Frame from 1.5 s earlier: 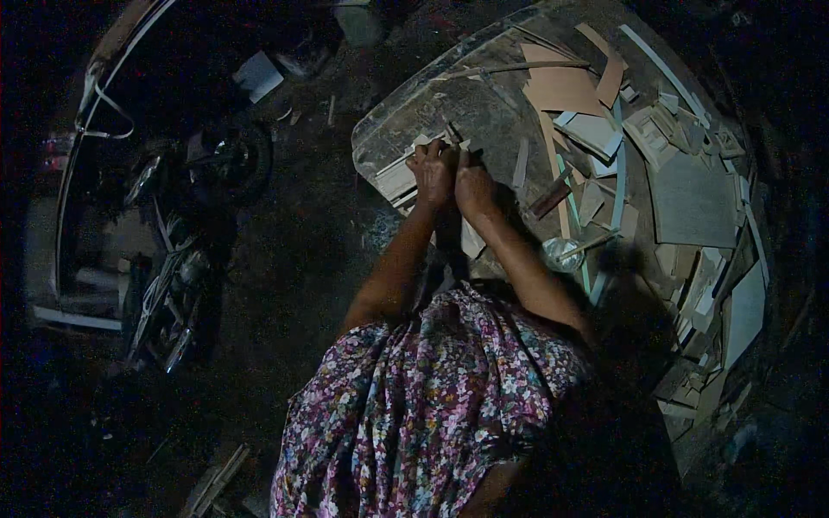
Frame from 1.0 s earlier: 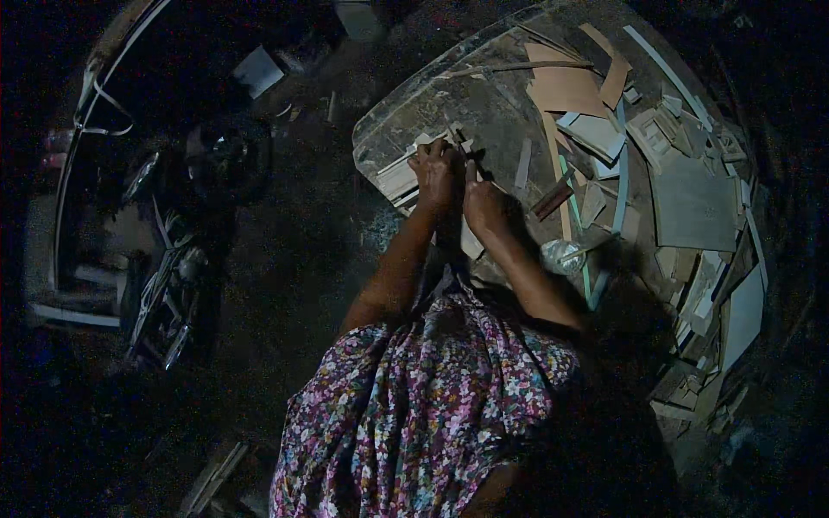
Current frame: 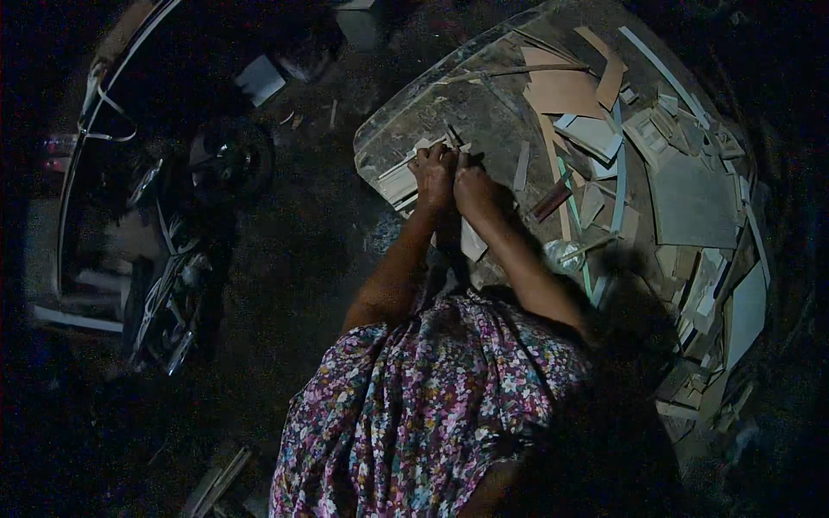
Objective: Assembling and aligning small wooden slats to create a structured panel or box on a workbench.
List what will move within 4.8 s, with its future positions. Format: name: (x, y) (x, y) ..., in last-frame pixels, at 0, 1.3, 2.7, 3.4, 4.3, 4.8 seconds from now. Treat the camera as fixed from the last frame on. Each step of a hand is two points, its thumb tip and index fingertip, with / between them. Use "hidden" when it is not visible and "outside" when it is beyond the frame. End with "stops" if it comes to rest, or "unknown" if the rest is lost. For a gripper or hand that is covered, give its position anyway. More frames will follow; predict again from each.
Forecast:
slim metal hand file: (459, 142) (456, 142) (456, 148) (445, 150) (466, 140) (447, 155)

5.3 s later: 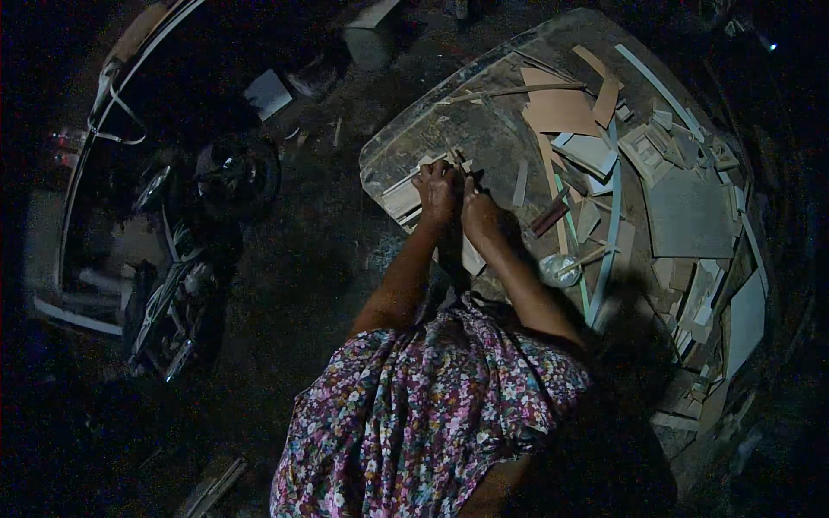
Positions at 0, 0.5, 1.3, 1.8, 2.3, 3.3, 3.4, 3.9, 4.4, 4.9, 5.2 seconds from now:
slim metal hand file: (464, 167) (469, 156) (467, 157) (470, 154) (462, 157) (465, 153) (468, 151) (468, 154) stops
right hand: (471, 193)/(476, 180) (471, 183)/(477, 167) (474, 188)/(476, 166) (472, 183)/(474, 163) (470, 192)/(473, 174) (467, 177)/(471, 161) (470, 172)/(472, 158) (472, 178)/(475, 156) (470, 180)/(473, 161) (467, 180)/(469, 166) (468, 177)/(473, 168)

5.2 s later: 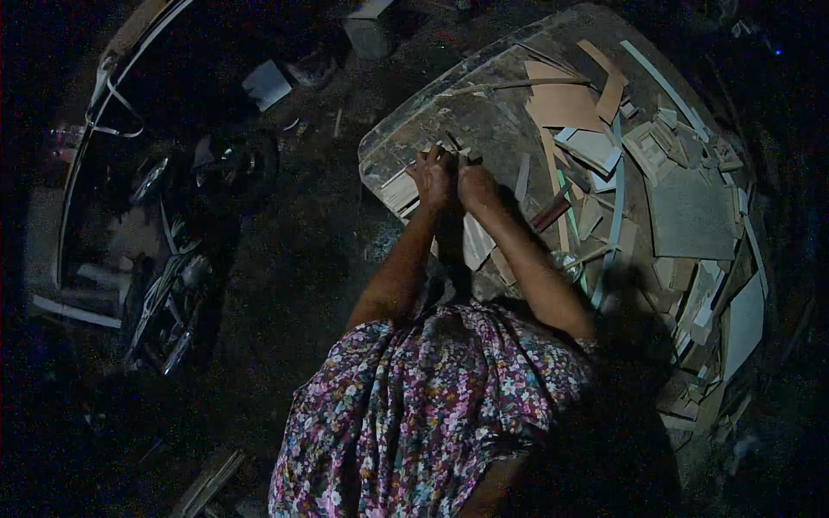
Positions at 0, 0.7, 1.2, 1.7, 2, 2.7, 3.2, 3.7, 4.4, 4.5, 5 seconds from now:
right hand: (464, 172)/(469, 163) (463, 186)/(468, 186) (464, 177)/(467, 165) (463, 175)/(465, 171) (464, 182)/(466, 175) (470, 174)/(469, 179) (466, 181)/(467, 167) (465, 184)/(464, 168) (467, 179)/(467, 167) (467, 187)/(467, 177) (466, 177)/(466, 167)

